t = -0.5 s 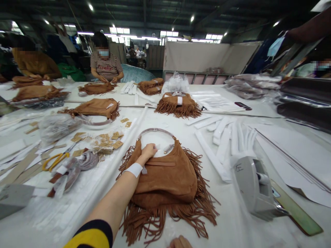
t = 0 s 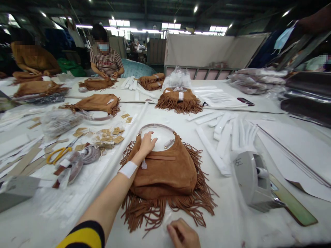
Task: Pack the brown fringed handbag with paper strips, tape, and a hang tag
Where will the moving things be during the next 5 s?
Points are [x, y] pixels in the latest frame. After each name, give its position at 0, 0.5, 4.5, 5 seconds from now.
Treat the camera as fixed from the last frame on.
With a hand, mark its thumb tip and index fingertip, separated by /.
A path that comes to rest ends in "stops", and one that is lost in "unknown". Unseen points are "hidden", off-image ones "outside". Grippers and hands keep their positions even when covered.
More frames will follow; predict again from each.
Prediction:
brown fringed handbag: [165, 173] [162, 175] outside outside
left hand: [156, 139]/[154, 136] [151, 209]/[150, 203] outside/[255, 245] outside/[257, 246]

